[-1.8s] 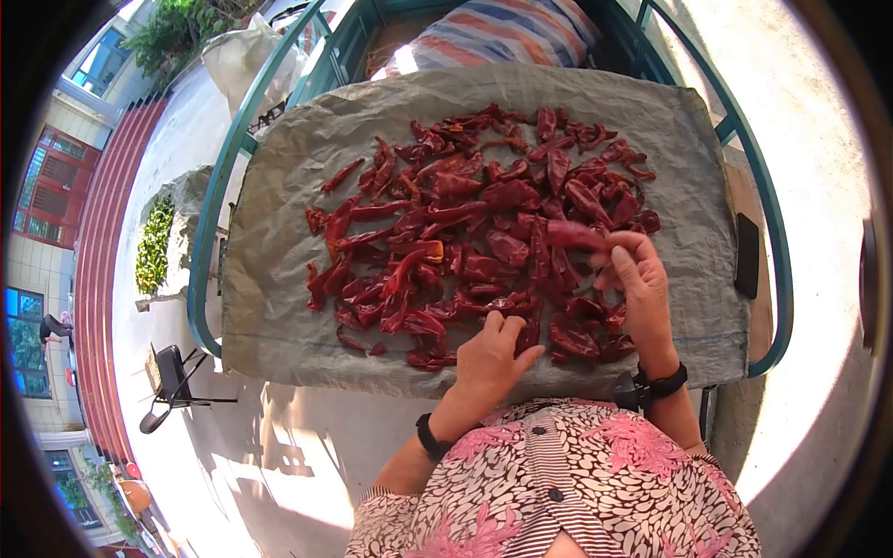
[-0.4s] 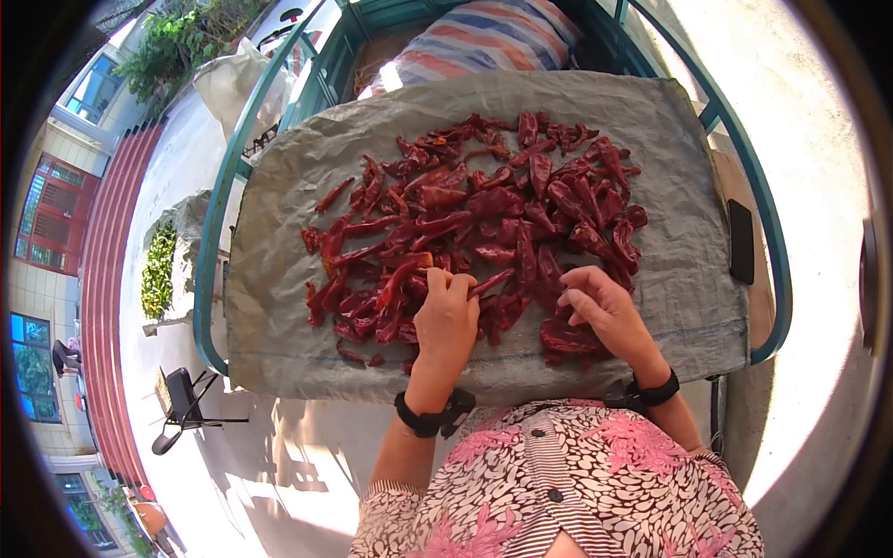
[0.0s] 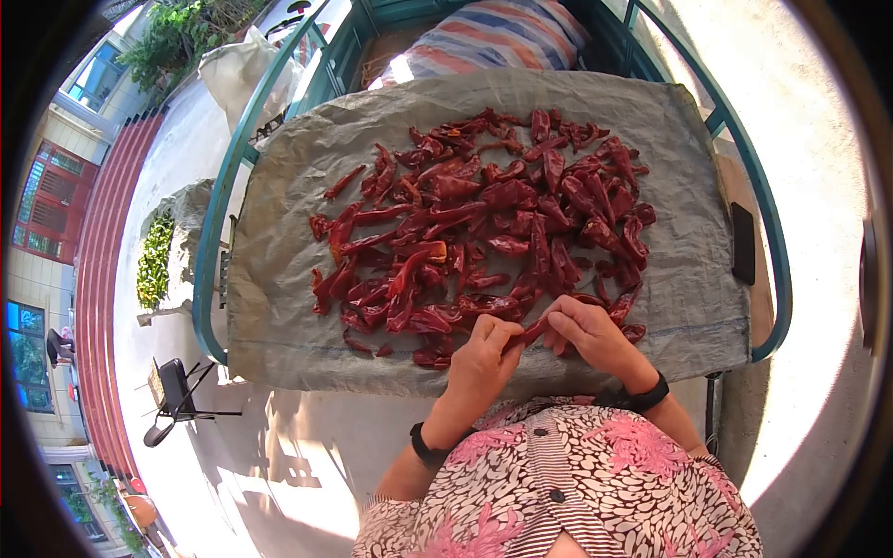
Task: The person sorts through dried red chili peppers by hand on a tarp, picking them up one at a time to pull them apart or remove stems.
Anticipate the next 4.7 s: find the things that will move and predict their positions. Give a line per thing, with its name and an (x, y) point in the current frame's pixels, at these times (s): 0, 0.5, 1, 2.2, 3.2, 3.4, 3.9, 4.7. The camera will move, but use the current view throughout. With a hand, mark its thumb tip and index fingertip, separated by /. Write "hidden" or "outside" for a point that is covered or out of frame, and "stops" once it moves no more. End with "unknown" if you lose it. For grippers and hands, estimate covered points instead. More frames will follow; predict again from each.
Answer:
long dried red chili: (532, 332) (538, 334) (526, 332) (526, 332) (545, 297) (544, 300) (551, 298) hidden
left hand: (518, 348)/(518, 328) (513, 368)/(511, 345) (430, 333)/(428, 312) (514, 301)/(506, 255) (556, 315)/(550, 288) (548, 313)/(542, 286) (553, 314)/(552, 294) (563, 297)/(561, 255)
right hand: (551, 318)/(545, 323) (578, 327)/(566, 325) (620, 313)/(609, 309) (617, 262)/(620, 232) (620, 241)/(629, 217) (605, 227)/(618, 209) (597, 218)/(610, 206) (611, 271)/(610, 268)

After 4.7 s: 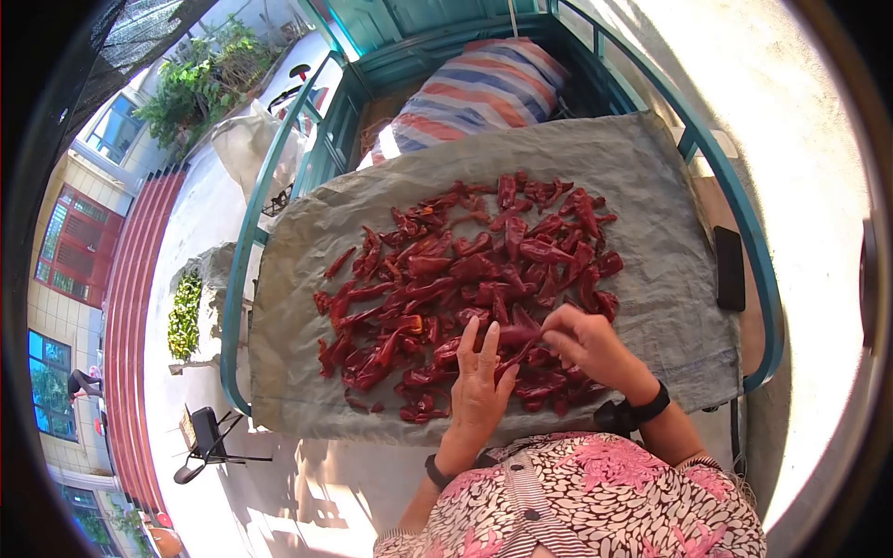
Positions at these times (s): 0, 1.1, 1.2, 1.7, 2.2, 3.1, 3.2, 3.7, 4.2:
plump dried red chili: (519, 335) (537, 269) (536, 265) (539, 263) (539, 263) (539, 263) (539, 263) (539, 263) hidden
slender dried red chili: hidden hidden hidden (519, 351) (558, 223) hidden hidden hidden hidden
flat dried red chili: hidden hidden hidden hidden hidden (538, 333) (536, 336) (573, 282) hidden
left hand: (509, 363)/(499, 329) (502, 361)/(503, 342) (508, 360)/(511, 341) (509, 356)/(505, 327) (501, 363)/(500, 338) (533, 358)/(522, 328) (532, 361)/(522, 333) (519, 364)/(521, 341) (513, 368)/(516, 346)
right hand: (548, 338)/(550, 334) (567, 268)/(571, 250) (563, 273)/(570, 253) (533, 352)/(533, 343) (580, 251)/(578, 232) (542, 360)/(537, 346) (542, 353)/(540, 338) (583, 258)/(587, 251) (565, 256)/(558, 248)

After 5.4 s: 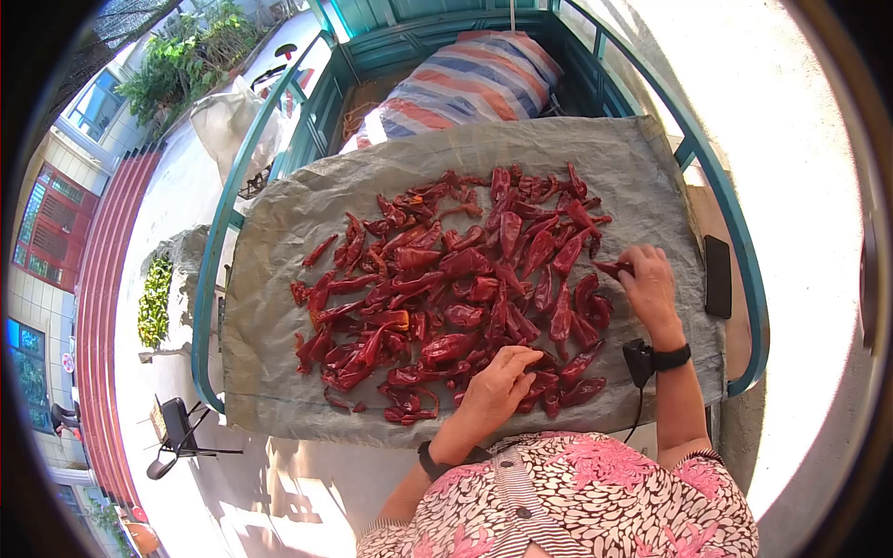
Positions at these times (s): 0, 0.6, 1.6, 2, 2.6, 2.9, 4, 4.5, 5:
small dark red chili: (610, 268) (536, 363) hidden hidden hidden hidden hidden hidden hidden
short bright red chili: hidden hidden hidden (498, 326) (459, 211) (457, 202) (457, 202) hidden hidden
left hand: (530, 377)/(538, 350) (541, 379)/(536, 338) (518, 378)/(524, 357) (511, 362)/(488, 321) (490, 378)/(486, 351) (487, 387)/(486, 365) (449, 381)/(438, 352) (377, 395)/(374, 378) (368, 371)/(356, 346)
right hand: (627, 276)/(625, 257) (542, 351)/(539, 338) (534, 268)/(521, 265) (512, 323)/(510, 312) (468, 236)/(465, 219) (448, 249)/(446, 234) (486, 299)/(490, 285) (427, 268)/(420, 246) (368, 368)/(369, 355)

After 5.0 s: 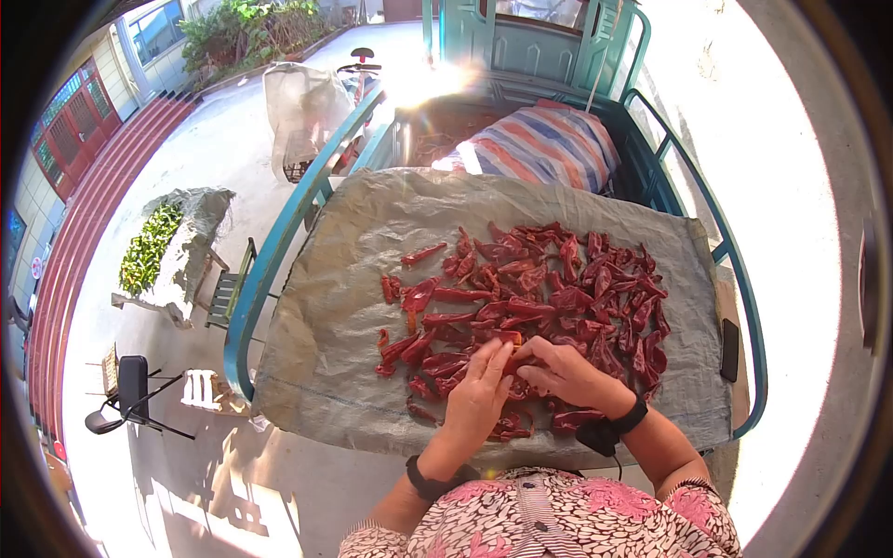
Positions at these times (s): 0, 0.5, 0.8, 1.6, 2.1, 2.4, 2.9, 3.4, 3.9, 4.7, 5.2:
dried red chili: (513, 360) (561, 280) (570, 279) (570, 279) (570, 279) (570, 279) hidden hidden hidden hidden hidden
thin dried red chili: hidden hidden hidden hidden hidden hidden hidden (508, 274) (500, 353) hidden hidden
wide dried red chili: hidden hidden hidden hidden hidden hidden hidden hidden hidden (486, 251) (495, 320)
left hand: (511, 377)/(508, 350) (467, 321)/(467, 302) (451, 298)/(452, 285) (471, 350)/(467, 325) (474, 353)/(473, 327) (501, 364)/(508, 327) (481, 326)/(468, 291) (481, 377)/(479, 351) (499, 369)/(492, 332) (509, 389)/(513, 365) (506, 354)/(484, 323)
right hand: (523, 372)/(519, 361) (588, 280)/(579, 275) (579, 301)/(570, 292) (545, 338)/(536, 338) (554, 312)/(552, 299) (534, 357)/(531, 347) (527, 284)/(525, 273) (512, 278)/(505, 269) (520, 330)/(515, 328) (494, 262)/(490, 242) (507, 335)/(501, 322)

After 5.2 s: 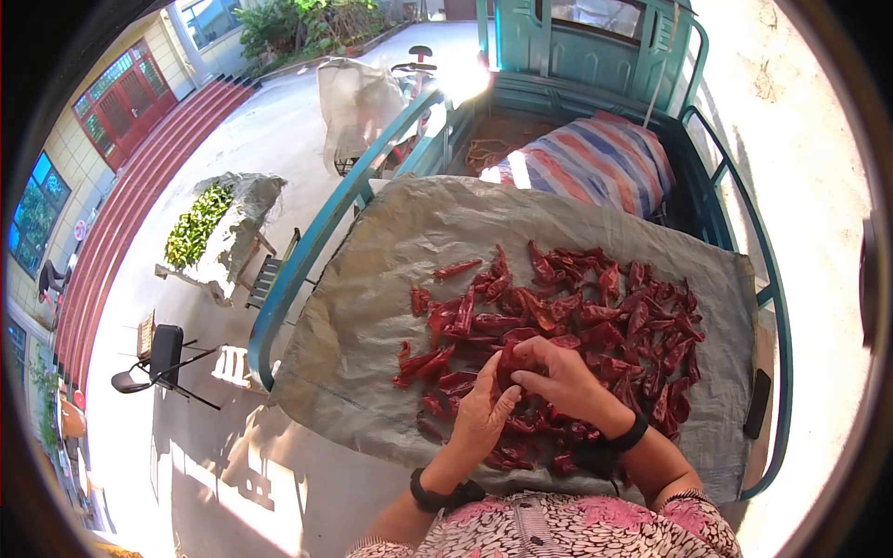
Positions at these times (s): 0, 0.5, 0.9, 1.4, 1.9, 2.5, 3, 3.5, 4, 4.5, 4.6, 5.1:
wide dried red chili: (513, 352) (552, 345) (551, 345) hidden hidden hidden hidden hidden hidden hidden hidden hidden
long pointed red chili: (539, 262) (539, 262) (538, 260) (481, 335) (517, 352) (520, 273) stops
dried red chili: hidden hidden hidden hidden hidden hidden (574, 266) (517, 403) hidden hidden hidden hidden
narrow bright red chili: hidden hidden hidden hidden (435, 362) (435, 362) (435, 362) (435, 362) (444, 362) (523, 433) (527, 440) hidden
left hand: (517, 389)/(501, 353) (510, 388)/(514, 355) (514, 412)/(519, 386) (495, 378)/(482, 353) (503, 378)/(503, 358) (499, 390)/(500, 367) (488, 406)/(492, 385) (510, 421)/(513, 390) (432, 381)/(427, 368) (506, 441)/(506, 430) (509, 450)/(508, 438) (468, 360)/(468, 337)
right hand: (520, 371)/(517, 357) (566, 319)/(564, 311) (546, 283)/(543, 270) (521, 350)/(507, 339) (540, 335)/(534, 331) (562, 276)/(565, 266) (573, 274)/(575, 266) (536, 390)/(529, 394) (537, 414)/(528, 403) (552, 423)/(544, 422) (559, 428)/(549, 428) (615, 448)/(605, 446)

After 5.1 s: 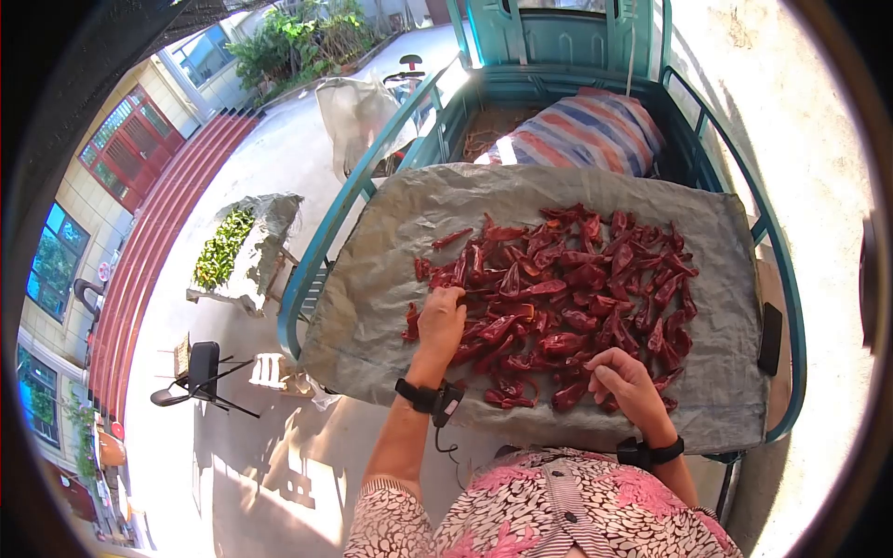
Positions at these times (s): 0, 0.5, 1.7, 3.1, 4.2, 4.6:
tapered dried red chili: hidden hidden hidden hidden (484, 317) (459, 314)
left hand: (462, 307)/(459, 287) (479, 309)/(484, 302) (475, 338)/(476, 324) (576, 397)/(582, 364) (474, 340)/(465, 316) (541, 386)/(540, 363)
right hand: (599, 368)/(589, 367) (591, 356)/(582, 354) (522, 336)/(515, 325) (640, 363)/(640, 328) (632, 308)/(627, 292) (628, 309)/(625, 299)

